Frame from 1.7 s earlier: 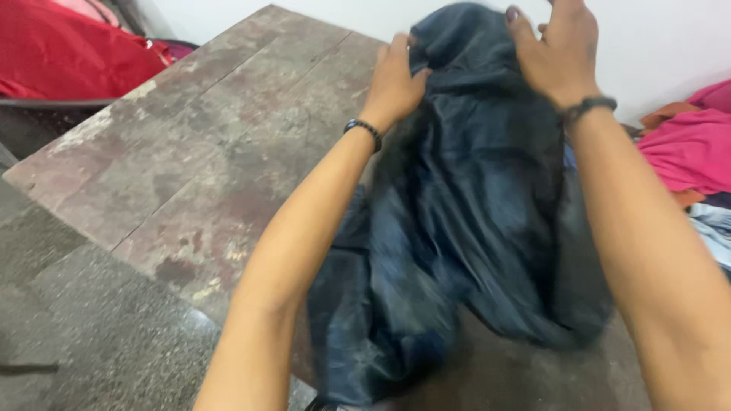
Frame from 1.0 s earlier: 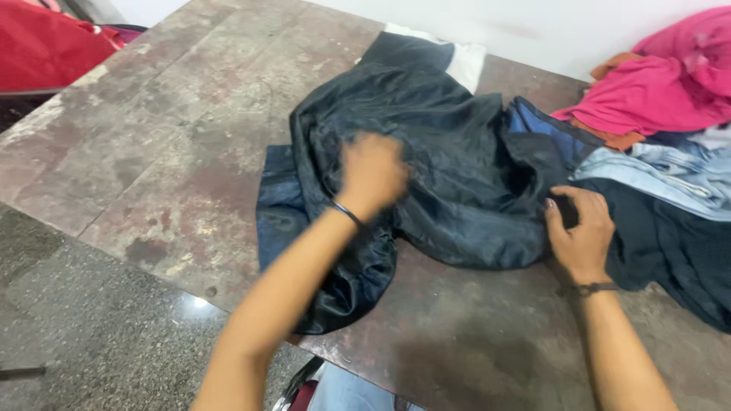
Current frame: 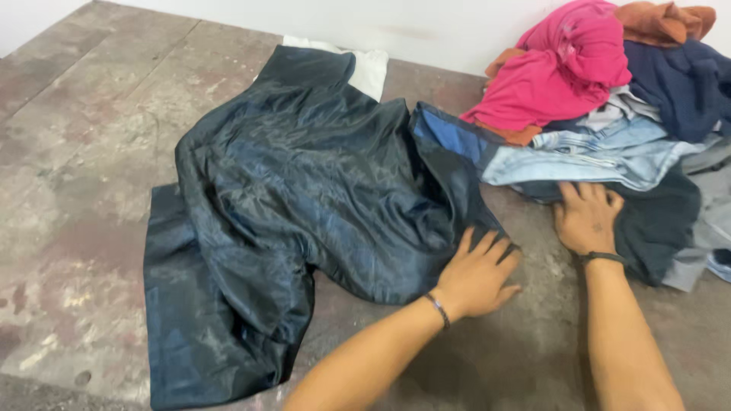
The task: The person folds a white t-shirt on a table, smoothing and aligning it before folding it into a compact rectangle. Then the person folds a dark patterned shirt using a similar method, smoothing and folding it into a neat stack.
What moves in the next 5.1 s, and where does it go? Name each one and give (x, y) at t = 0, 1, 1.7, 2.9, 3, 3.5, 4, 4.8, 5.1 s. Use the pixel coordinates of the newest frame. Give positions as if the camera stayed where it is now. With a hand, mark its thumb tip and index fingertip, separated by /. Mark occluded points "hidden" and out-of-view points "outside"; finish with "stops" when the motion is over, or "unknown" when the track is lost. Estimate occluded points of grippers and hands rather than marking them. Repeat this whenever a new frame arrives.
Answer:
dark navy satin shirt: (326, 200) (336, 203) (341, 194) (362, 196) (352, 192) (365, 200) (367, 198) (372, 191) (379, 192)
left hand: (519, 288)/(523, 249) (550, 295)/(529, 286) (473, 220)/(474, 214) (498, 254)/(499, 246) (474, 236)/(474, 228) (329, 196)/(304, 165) (364, 251)/(353, 216) (451, 301)/(456, 290) (460, 291)/(463, 282)
right hand: (556, 205)/(560, 177) (519, 182)/(525, 181) (466, 108)/(471, 113) (452, 169)/(449, 144) (452, 188)/(448, 160) (391, 220)/(390, 183) (444, 251)/(439, 219) (551, 314)/(541, 259) (556, 305)/(542, 274)

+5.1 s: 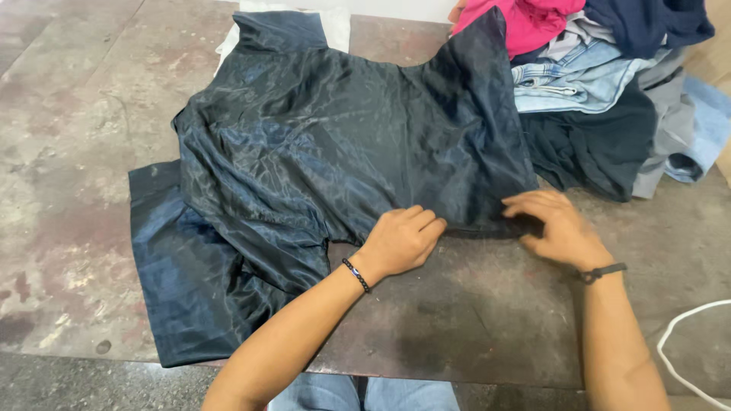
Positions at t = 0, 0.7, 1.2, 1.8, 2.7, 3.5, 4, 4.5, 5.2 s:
dark navy satin shirt: (348, 154) (335, 134) (340, 132) (323, 131) (329, 134) (337, 126) (343, 132) (339, 129) (350, 137)
left hand: (436, 237)/(438, 228) (414, 154)/(406, 152) (411, 154)/(401, 149) (364, 164)/(354, 149) (150, 166)/(174, 148) (207, 164)/(196, 149) (185, 152)/(176, 150) (194, 165)/(185, 155) (173, 158)/(160, 157)
right hand: (527, 239)/(511, 212) (524, 139)/(531, 132) (521, 140)/(532, 131) (440, 175)/(444, 145) (276, 46)/(267, 33) (250, 115)/(251, 110) (249, 96)/(240, 87) (259, 205)/(243, 166) (254, 222)/(240, 186)

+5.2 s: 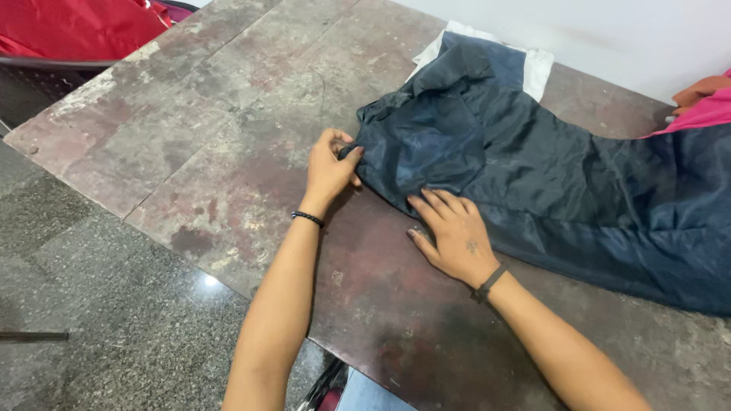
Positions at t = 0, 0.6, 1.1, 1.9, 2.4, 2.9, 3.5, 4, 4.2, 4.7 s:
dark navy satin shirt: (543, 188) (541, 187) (539, 187) (529, 172) (530, 170) (531, 170) (544, 183) (538, 182) (544, 183) (543, 185)
left hand: (359, 148)/(348, 143) (351, 151)/(353, 135) (359, 148)/(347, 127) (572, 262)/(552, 226) (587, 296)/(588, 256) (580, 300)/(584, 259) (494, 241)/(491, 211) (412, 177)/(408, 168) (417, 180)/(404, 158) (367, 155)/(342, 136)
right hand: (412, 233)/(414, 196) (448, 157)/(467, 131) (464, 140)/(475, 125) (612, 264)/(613, 237) (681, 261)/(704, 240) (593, 264)/(611, 227) (572, 247)/(581, 211) (431, 178)/(443, 151) (437, 178)/(450, 145) (425, 200)/(424, 180)

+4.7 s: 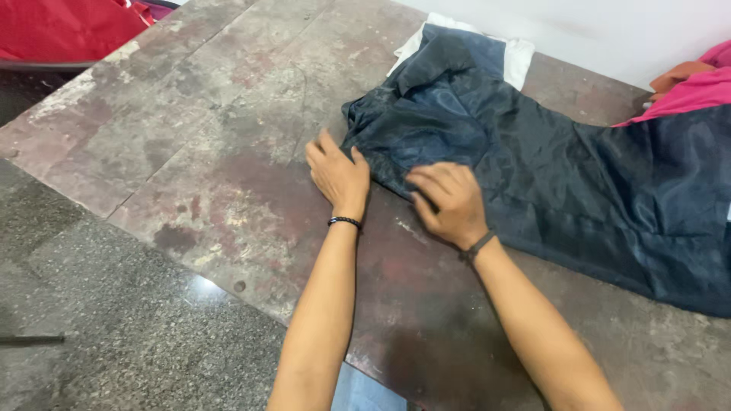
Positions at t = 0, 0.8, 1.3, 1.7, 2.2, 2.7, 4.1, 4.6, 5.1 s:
dark navy satin shirt: (531, 177) (496, 180) (511, 179) (508, 173) (500, 186) (498, 177) (500, 186) (510, 188) (505, 192)
left hand: (358, 149)/(332, 130) (330, 151)/(321, 132) (541, 279)/(545, 234) (530, 277)/(535, 233) (415, 152)/(414, 146) (378, 127)/(387, 114) (443, 178)/(446, 168) (440, 177)/(442, 150) (446, 158)/(438, 115)
right hand: (415, 193)/(414, 174) (436, 225)/(427, 203) (593, 268)/(614, 231) (600, 272)/(617, 231) (477, 144)/(473, 132) (429, 68)/(435, 54) (528, 193)/(537, 186) (574, 182)/(581, 171) (565, 235)/(573, 210)

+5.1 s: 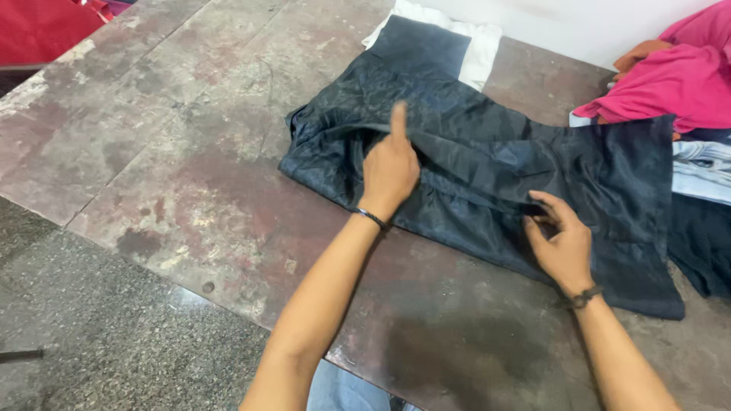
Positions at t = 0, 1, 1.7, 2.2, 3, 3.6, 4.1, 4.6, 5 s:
left hand: (411, 147)/(398, 104) (423, 160)/(419, 159) (463, 204)/(459, 168) (453, 208)/(444, 160) (448, 144)/(430, 114) (426, 134)/(413, 111) (423, 140)/(413, 129) (424, 140)/(411, 118) (399, 120)/(393, 105)
right hand: (529, 216)/(535, 191) (546, 215)/(569, 182) (591, 227)/(593, 214) (520, 241)/(540, 205) (480, 171)/(484, 141) (453, 56)/(474, 41) (423, 82)/(432, 81) (466, 13)/(461, 31) (477, 105)/(458, 109)

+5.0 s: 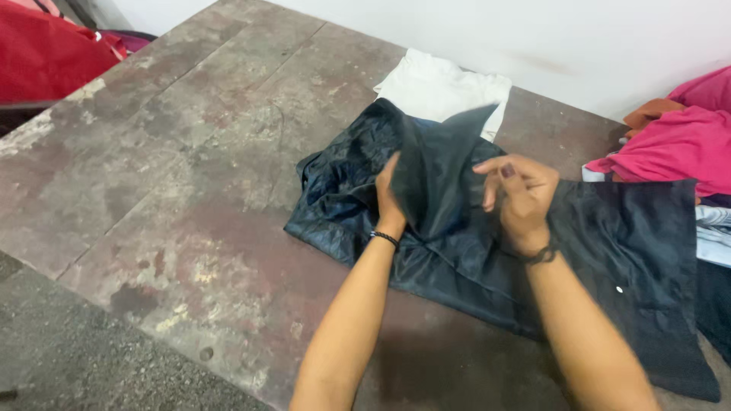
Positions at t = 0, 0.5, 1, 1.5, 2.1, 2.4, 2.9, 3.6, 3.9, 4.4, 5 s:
dark navy satin shirt: (480, 228) (490, 235) (504, 251) (502, 252) (495, 250) (474, 244) (460, 238) (464, 243) (467, 245) (463, 241) (459, 243)
left hand: (413, 167)/(406, 151) (407, 177)/(386, 149) (385, 176)/(364, 180) (361, 184)/(354, 177) (436, 199)/(427, 175) (575, 238)/(572, 216) (581, 237)/(567, 184) (578, 258)/(584, 216) (605, 269)/(616, 242) (599, 264)/(599, 229) (602, 223)/(608, 212)
right hand: (501, 165)/(479, 167) (459, 201)/(454, 190) (473, 237)/(482, 216) (441, 264)/(436, 250) (524, 256)/(522, 239) (616, 253)/(620, 238) (669, 213)/(699, 192) outside (721, 269)/(725, 275) outside (656, 286)/(673, 271)

